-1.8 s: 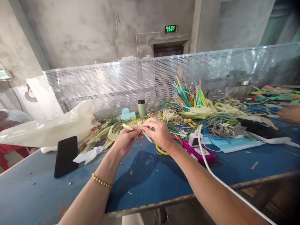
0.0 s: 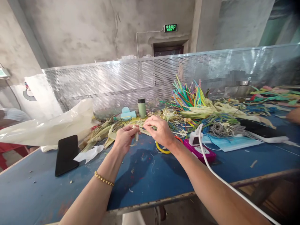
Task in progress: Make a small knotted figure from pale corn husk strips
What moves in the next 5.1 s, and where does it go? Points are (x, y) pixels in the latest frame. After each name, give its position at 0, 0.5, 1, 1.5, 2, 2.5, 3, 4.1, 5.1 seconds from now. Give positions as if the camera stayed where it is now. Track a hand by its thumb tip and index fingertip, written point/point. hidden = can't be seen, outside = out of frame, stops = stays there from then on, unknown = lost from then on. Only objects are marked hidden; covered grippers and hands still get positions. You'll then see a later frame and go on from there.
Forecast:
right hand: (144, 126)/(142, 128) (142, 129)/(142, 131) (141, 131)/(143, 134) (137, 136)/(138, 140) (146, 127)/(147, 128) (147, 127)/(149, 130) (145, 132)/(144, 133) (147, 132)/(144, 133) (143, 131)/(144, 134)

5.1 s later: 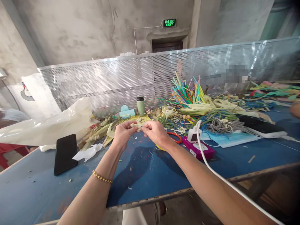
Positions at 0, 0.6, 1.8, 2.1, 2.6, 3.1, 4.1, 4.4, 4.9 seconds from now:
left hand: (140, 127)/(138, 123) (140, 129)/(138, 123) (148, 135)/(146, 126) (147, 136)/(146, 126) (146, 139)/(148, 129) (145, 133)/(140, 139) (141, 132)/(137, 138) (139, 132)/(134, 136) (139, 132)/(135, 136)
right hand: (142, 129)/(143, 132) (140, 128)/(138, 129) (144, 129)/(142, 130) (141, 129)/(142, 131) (139, 133)/(143, 136) (141, 127)/(142, 129) (144, 129)/(145, 132) (144, 125)/(143, 129) (142, 125)/(140, 126)

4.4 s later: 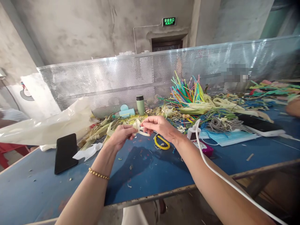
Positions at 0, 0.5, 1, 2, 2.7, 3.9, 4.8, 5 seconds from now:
pale corn husk strip knot: (139, 128) (138, 127) (140, 127) (142, 133) (145, 136) (142, 133) (137, 125) (135, 125)
left hand: (138, 131)/(134, 135) (139, 131)/(134, 134) (141, 132)/(136, 136) (143, 137)/(137, 142) (147, 141)/(140, 146) (144, 129)/(133, 138) (137, 121)/(132, 129) (134, 120)/(130, 126)
right hand: (143, 124)/(142, 128) (141, 124)/(140, 125) (142, 124)/(141, 125) (141, 128)/(142, 131) (139, 129)/(141, 130) (140, 124)/(146, 130) (138, 130)/(140, 136) (138, 133)/(140, 137)

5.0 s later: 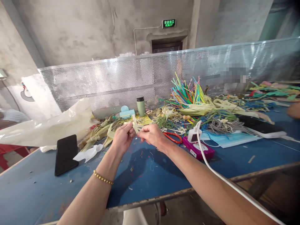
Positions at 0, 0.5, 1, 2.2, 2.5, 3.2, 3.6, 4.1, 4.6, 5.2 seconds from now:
pale corn husk strip knot: (135, 126) (133, 126) (139, 128) (140, 130) (140, 131) (141, 133) (141, 132) (142, 130) (141, 131) (143, 140)
left hand: (135, 121)/(130, 128) (132, 122)/(129, 127) (141, 125)/(135, 133) (144, 128)/(133, 136) (143, 130)/(133, 138) (145, 130)/(137, 138) (147, 132)/(141, 141) (145, 132)/(144, 138) (146, 132)/(142, 138) (150, 142)/(145, 143)
right hand: (138, 135)/(140, 139) (139, 135)/(142, 139) (140, 127)/(140, 128) (143, 132)/(142, 131) (141, 133)/(141, 131) (141, 126)/(144, 130) (141, 126)/(142, 130) (143, 123)/(144, 127) (142, 125)/(143, 129) (138, 135)/(140, 135)

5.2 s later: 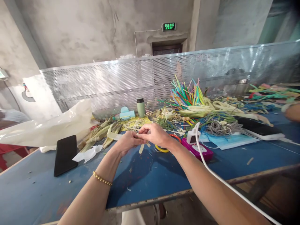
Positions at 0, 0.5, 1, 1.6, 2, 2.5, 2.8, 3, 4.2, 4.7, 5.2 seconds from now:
pale corn husk strip knot: (142, 141) (142, 142) (143, 137) (142, 136) (139, 128) (137, 126) (136, 126) (136, 126) (140, 127) (143, 130) (143, 130)
left hand: (149, 143)/(144, 144) (150, 144)/(145, 146) (148, 140)/(144, 142) (146, 138)/(143, 138) (140, 127)/(139, 130) (138, 125)/(134, 132) (136, 124)/(132, 131) (136, 124)/(132, 131) (141, 128)/(139, 132) (145, 134)/(145, 136) (145, 130)/(145, 134)
right hand: (138, 136)/(139, 136) (140, 136)/(139, 135) (140, 126)/(141, 126) (141, 128)/(145, 132) (140, 131)/(140, 134) (138, 130)/(140, 132) (138, 129)/(139, 131) (138, 129)/(139, 131) (144, 126)/(143, 128) (142, 127)/(144, 130) (141, 123)/(142, 127)

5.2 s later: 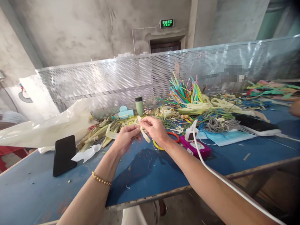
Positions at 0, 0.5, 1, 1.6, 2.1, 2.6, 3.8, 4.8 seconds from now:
left hand: (143, 129)/(143, 132) (144, 130)/(143, 131) (143, 132)/(143, 133) (139, 129)/(139, 128) (138, 128)/(139, 126) (138, 127)/(140, 125) (146, 135)/(142, 122) (145, 129)/(143, 126)
right hand: (139, 122)/(140, 125) (139, 123)/(140, 127) (139, 122)/(140, 127) (139, 128)/(142, 129) (140, 127)/(141, 128) (139, 126)/(139, 127) (141, 131)/(142, 132) (142, 123)/(144, 125)

